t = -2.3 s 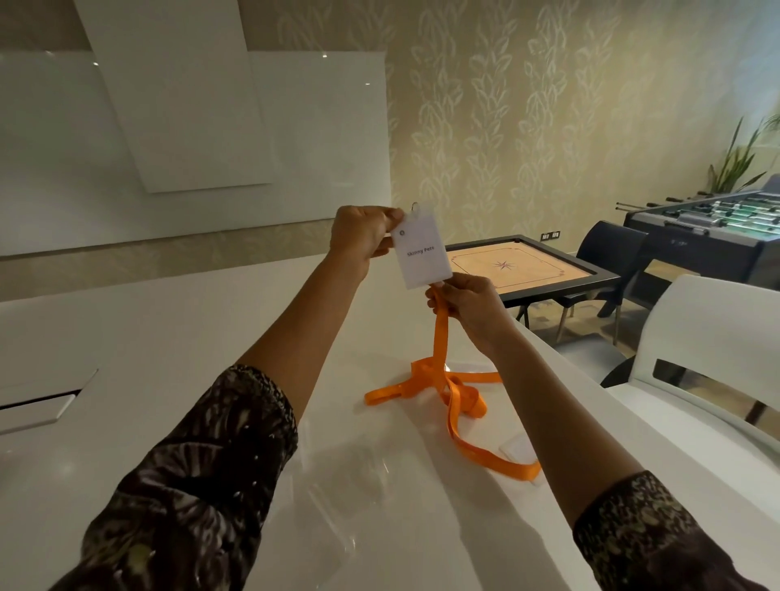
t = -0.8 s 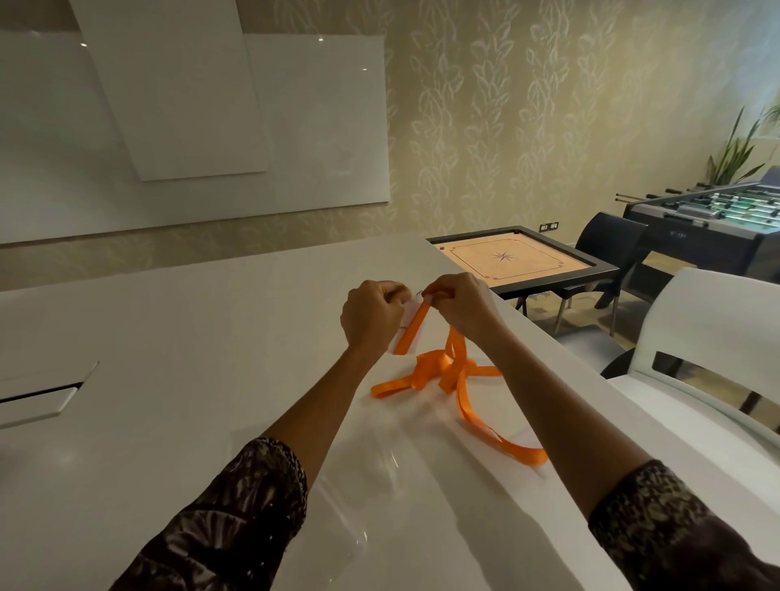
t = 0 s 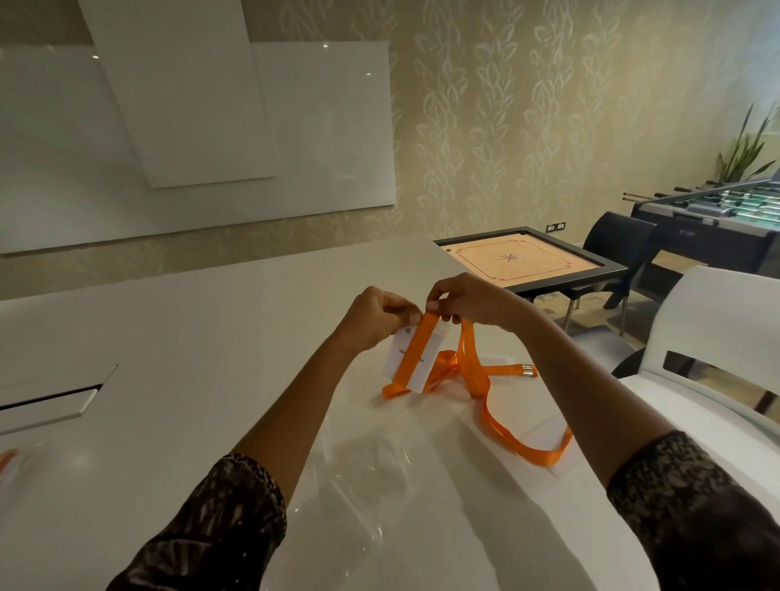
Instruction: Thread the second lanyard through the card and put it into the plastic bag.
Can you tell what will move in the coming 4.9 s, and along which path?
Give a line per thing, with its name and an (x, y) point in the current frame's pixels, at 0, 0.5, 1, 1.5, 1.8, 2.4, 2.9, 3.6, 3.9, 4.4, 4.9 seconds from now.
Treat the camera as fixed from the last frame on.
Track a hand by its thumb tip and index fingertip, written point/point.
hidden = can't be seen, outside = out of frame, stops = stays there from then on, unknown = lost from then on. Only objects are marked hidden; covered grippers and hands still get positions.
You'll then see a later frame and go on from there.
name badge with orange lanyard: (416, 352) (420, 322) (423, 307) (420, 309) (416, 306) (411, 313) (391, 312) (382, 311) (373, 320) (366, 328) (391, 337)
left hand: (416, 313)/(418, 314) (413, 285)/(417, 284) (415, 267)/(414, 267) (405, 273)/(405, 273) (396, 271)/(396, 272) (387, 286)/(386, 288) (366, 284)/(368, 289) (353, 287)/(358, 290) (348, 296)/(343, 309) (343, 304)/(350, 309) (373, 306)/(369, 306)
right hand: (432, 307)/(427, 313) (436, 304)/(417, 291) (444, 293)/(423, 294) (430, 324)/(423, 315) (421, 338)/(419, 331) (415, 353)/(405, 363) (407, 368)/(401, 363) (411, 366)/(404, 368) (414, 373)/(411, 374) (406, 365)/(393, 356) (411, 343)/(391, 328)

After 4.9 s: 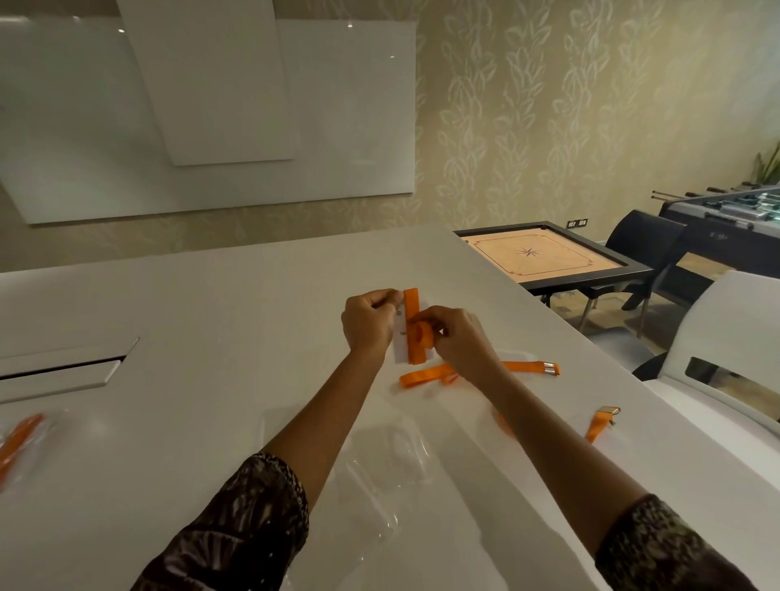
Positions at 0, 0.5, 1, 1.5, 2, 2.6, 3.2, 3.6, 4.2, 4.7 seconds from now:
name badge with orange lanyard: (413, 327) (422, 342) (419, 340) (410, 344) (378, 359) (371, 351) (375, 366) (366, 373) (349, 376) (343, 371)
left hand: (397, 294)/(393, 294) (406, 301)/(403, 304) (408, 301)/(405, 301) (397, 305)/(397, 307) (380, 318)/(380, 318) (326, 387)/(314, 388) (330, 388)/(314, 392) (321, 412)/(319, 414) (329, 392)/(319, 397) (322, 398)/(314, 391)
right hand: (434, 333)/(414, 317) (434, 306)/(427, 300) (430, 294)/(421, 291) (418, 294)/(415, 297) (390, 329)/(391, 327) (396, 335)/(394, 342) (403, 354)/(400, 358) (393, 362)/(392, 367) (373, 368)/(371, 384) (368, 363)/(370, 380)

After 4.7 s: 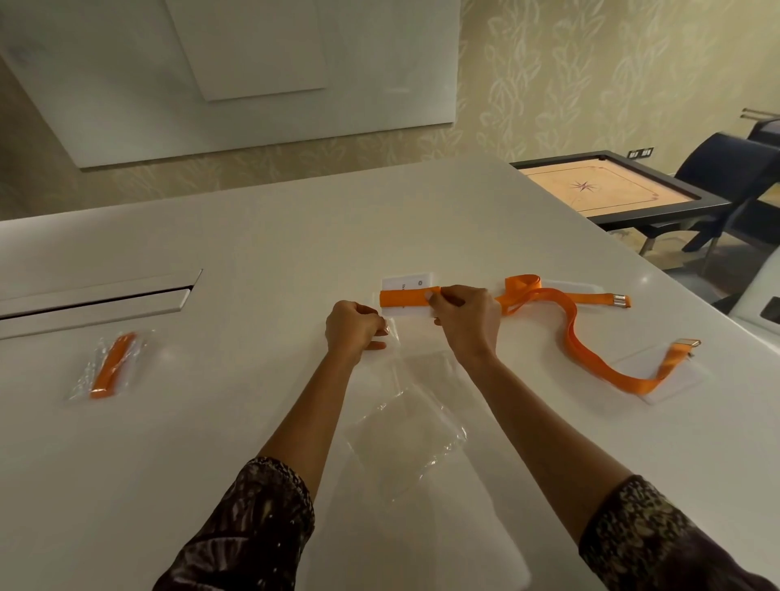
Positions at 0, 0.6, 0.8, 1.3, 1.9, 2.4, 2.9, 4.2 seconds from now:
name badge with orange lanyard: (407, 296) (404, 305) (402, 305) (418, 297) (401, 314) (389, 320) (400, 321) (389, 320)
clear plastic zip bag: (385, 335) (377, 315) (384, 308) (395, 292) (391, 312) (375, 318) (384, 318) (368, 314)
left hand: (384, 324)/(376, 318) (374, 315)/(373, 307) (380, 306)/(378, 300) (423, 288)/(411, 287) (400, 278)/(397, 279) (387, 275)/(389, 274) (397, 288)/(396, 281) (397, 286)/(391, 274)
right hand: (433, 289)/(435, 306) (428, 301)/(429, 316) (423, 301)/(422, 314) (427, 289)/(420, 286) (419, 281)/(414, 273) (407, 279)/(404, 286) (412, 282)/(400, 270) (405, 271)/(394, 276)

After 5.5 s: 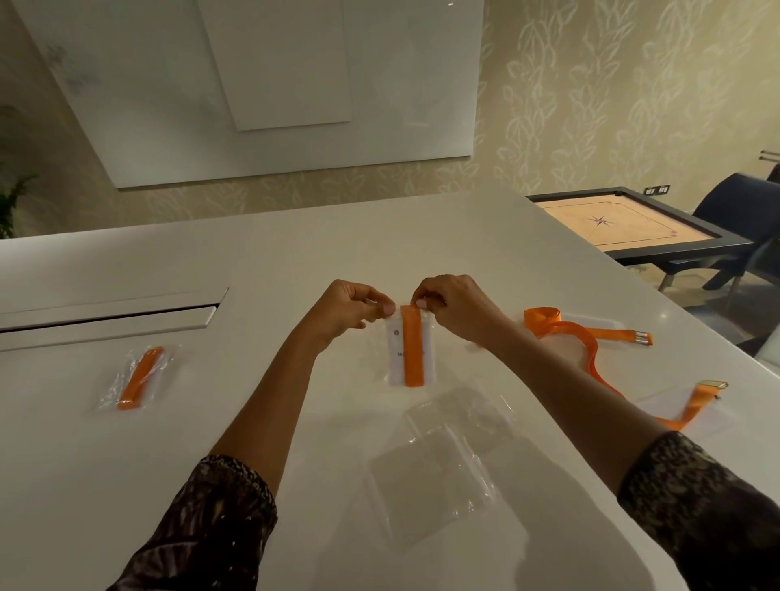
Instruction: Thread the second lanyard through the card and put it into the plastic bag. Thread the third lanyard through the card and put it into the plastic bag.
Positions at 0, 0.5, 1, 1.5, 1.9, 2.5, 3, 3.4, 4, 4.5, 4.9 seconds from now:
name badge with orange lanyard: (412, 347) (399, 352) (389, 346) (379, 342) (329, 347) (225, 366) (214, 368) stops
clear plastic zip bag: (407, 347) (393, 352) (384, 346) (373, 342) (324, 348) (225, 369) (214, 369) (218, 372) (204, 369) stops
left hand: (395, 307)/(393, 305) (377, 312)/(374, 309) (353, 317)/(352, 313) (337, 311)/(332, 312) (276, 319)/(272, 319) (176, 329)/(174, 331) (182, 330)/(179, 331) (185, 335)/(184, 333) (282, 333)/(277, 320) (434, 336)/(424, 319) (524, 337)/(510, 320)
right hand: (424, 296)/(416, 303) (410, 300)/(411, 309) (404, 311)/(402, 313) (389, 303)/(390, 307) (340, 308)/(337, 313) (246, 330)/(246, 335) (246, 338)/(243, 344) (252, 345)/(244, 349) (307, 328)/(301, 329) (454, 322)/(446, 323) (561, 322)/(548, 317)

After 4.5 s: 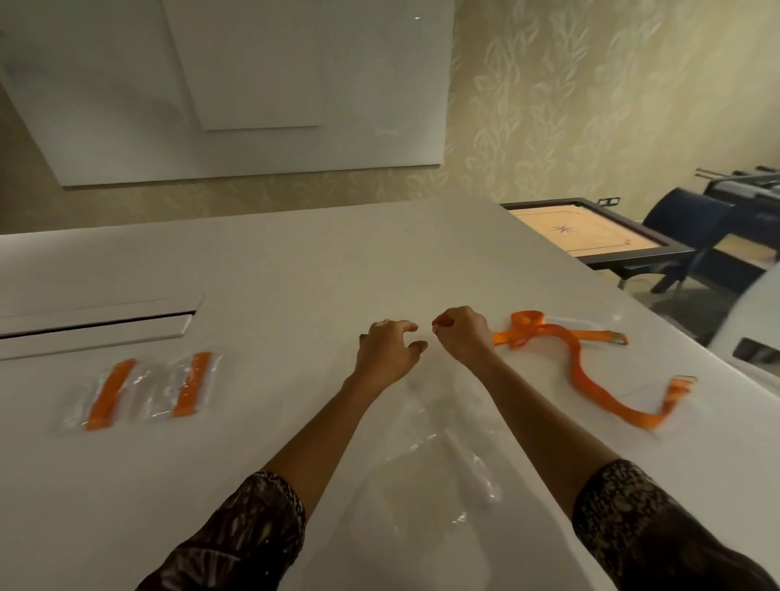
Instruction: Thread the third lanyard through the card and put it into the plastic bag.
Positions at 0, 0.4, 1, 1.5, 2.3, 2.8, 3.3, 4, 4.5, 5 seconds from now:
name badge with orange lanyard: (583, 331) (583, 331) (583, 331) (564, 332) (558, 330) (548, 300) (532, 287) (518, 286) (509, 315) (495, 308)
left hand: (430, 341)/(418, 324) (517, 339)/(502, 324) (538, 327)/(527, 313) (549, 319)/(534, 303) (557, 307)/(555, 295) (559, 284)/(541, 301) (525, 292)/(515, 289) (516, 296)/(498, 293) (496, 271)/(492, 273) (474, 273)/(469, 275)
right hand: (449, 326)/(440, 328) (549, 325)/(536, 320) (582, 323)/(590, 312) (576, 325)/(573, 322) (568, 338)/(558, 314) (569, 298)/(563, 288) (583, 286)/(574, 259) (540, 268)/(525, 263) (539, 284)/(516, 290) (523, 341)/(503, 329)

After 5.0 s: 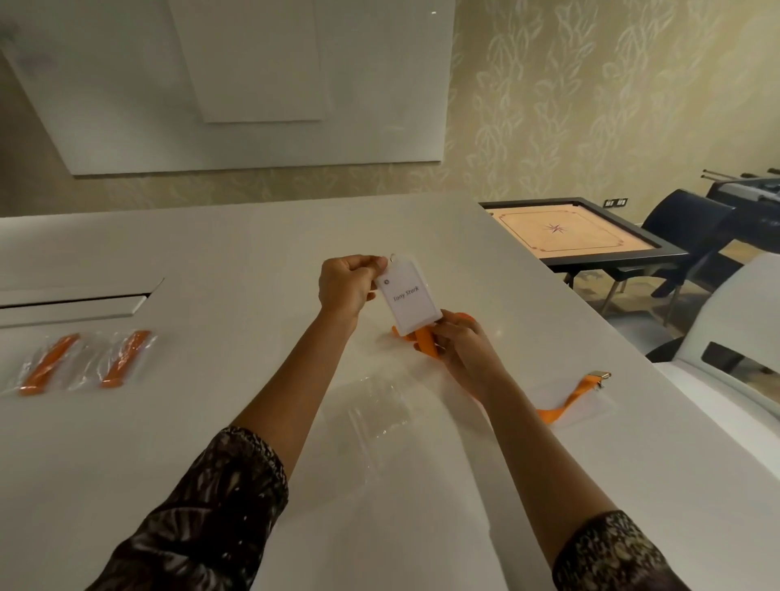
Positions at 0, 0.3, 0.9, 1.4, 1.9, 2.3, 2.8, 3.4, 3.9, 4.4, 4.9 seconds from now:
name badge with orange lanyard: (408, 296) (393, 313) (390, 333) (386, 317) (395, 314) (402, 324) (406, 340) (411, 294) (412, 258) (395, 252) (374, 259)
left hand: (383, 260)/(380, 263) (368, 278)/(366, 280) (350, 311)/(351, 313) (351, 287)/(349, 292) (375, 286)/(372, 291) (390, 285)/(386, 290) (399, 291)/(401, 290) (392, 253)/(397, 250) (388, 222)/(391, 220) (366, 218)/(366, 218) (350, 226)/(347, 229)
right hand: (430, 330)/(414, 317) (415, 339)/(407, 331) (412, 387)/(405, 377) (421, 364)/(413, 364) (421, 320)/(411, 305) (414, 255)/(418, 257) (413, 259)/(421, 260) (415, 279)/(397, 281) (416, 279)/(404, 273) (411, 288)/(399, 288) (404, 308)/(396, 298)

